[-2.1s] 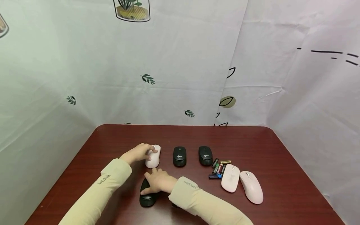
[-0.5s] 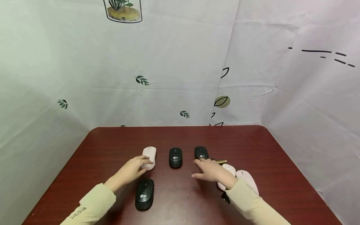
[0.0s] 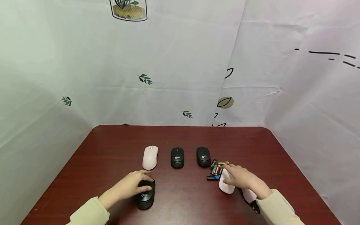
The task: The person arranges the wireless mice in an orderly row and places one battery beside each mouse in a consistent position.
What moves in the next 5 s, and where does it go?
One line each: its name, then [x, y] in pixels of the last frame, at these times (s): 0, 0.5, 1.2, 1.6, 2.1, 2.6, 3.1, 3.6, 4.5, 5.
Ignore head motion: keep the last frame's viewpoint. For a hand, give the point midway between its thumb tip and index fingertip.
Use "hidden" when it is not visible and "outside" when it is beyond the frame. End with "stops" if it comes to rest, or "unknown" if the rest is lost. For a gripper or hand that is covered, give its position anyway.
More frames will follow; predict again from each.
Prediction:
rounded pink wireless mouse: [249, 193] [248, 191] [247, 188] [247, 188] [247, 185] [230, 184] [208, 179] [179, 181] [175, 190] [175, 191]
left hand: [149, 187] [147, 195] [145, 199] [144, 199] [144, 198] stops

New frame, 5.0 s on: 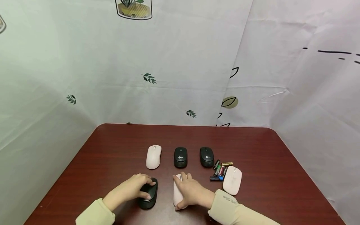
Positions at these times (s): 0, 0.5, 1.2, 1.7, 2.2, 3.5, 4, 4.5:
left hand: [149, 195] [149, 195] [149, 193] [157, 189] [181, 192] [184, 196] stops
right hand: [172, 196] [173, 192] [221, 169] [230, 170] [227, 172] [228, 171] [228, 171] [215, 174]

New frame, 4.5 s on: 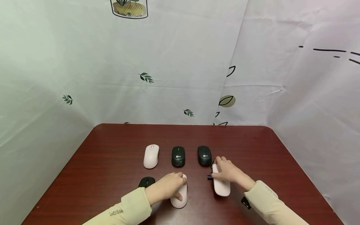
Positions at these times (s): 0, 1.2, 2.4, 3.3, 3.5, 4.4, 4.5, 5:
flat pink wireless mouse: [221, 181] [199, 186] [207, 187] [208, 188] stops
right hand: [212, 173] [188, 180] [197, 179] [198, 180] [197, 181] [205, 181] [206, 179] [212, 174]

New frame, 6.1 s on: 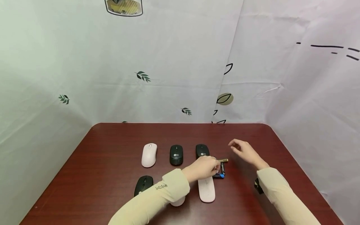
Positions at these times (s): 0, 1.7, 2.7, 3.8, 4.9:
blue and black battery: [219, 176] hidden [213, 167] [166, 157] [137, 154]
left hand: [215, 173] [223, 178] [213, 170] [166, 158] [135, 156]
right hand: [229, 148] [238, 146] [221, 145] [196, 149] [144, 156]

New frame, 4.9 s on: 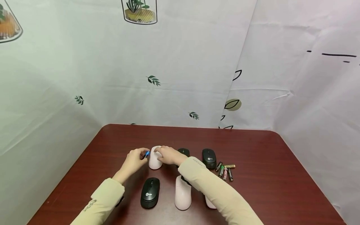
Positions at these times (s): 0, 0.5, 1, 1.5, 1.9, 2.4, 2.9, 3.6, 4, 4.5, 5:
left hand: [144, 156] [145, 155] [145, 153] [145, 154] [146, 155] [143, 153] [149, 148] [186, 150] [208, 161] [220, 168] [222, 165]
right hand: [152, 157] [150, 159] [150, 159] [150, 159] [150, 160] [150, 156] [172, 149] [203, 142] [222, 146] [235, 152] [236, 153]

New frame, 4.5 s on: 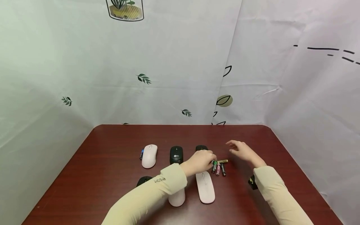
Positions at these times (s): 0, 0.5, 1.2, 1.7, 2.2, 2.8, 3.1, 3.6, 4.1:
black battery: hidden hidden hidden [215, 166] [207, 161] [193, 154] [182, 151] [170, 152] [167, 155]
left hand: [212, 165] [214, 161] [212, 166] [210, 169] [205, 164] [190, 158] [181, 154] [167, 155] [163, 159]
right hand: [227, 148] [228, 149] [227, 151] [225, 151] [217, 150] [205, 153] [194, 158] [179, 159] [171, 158]

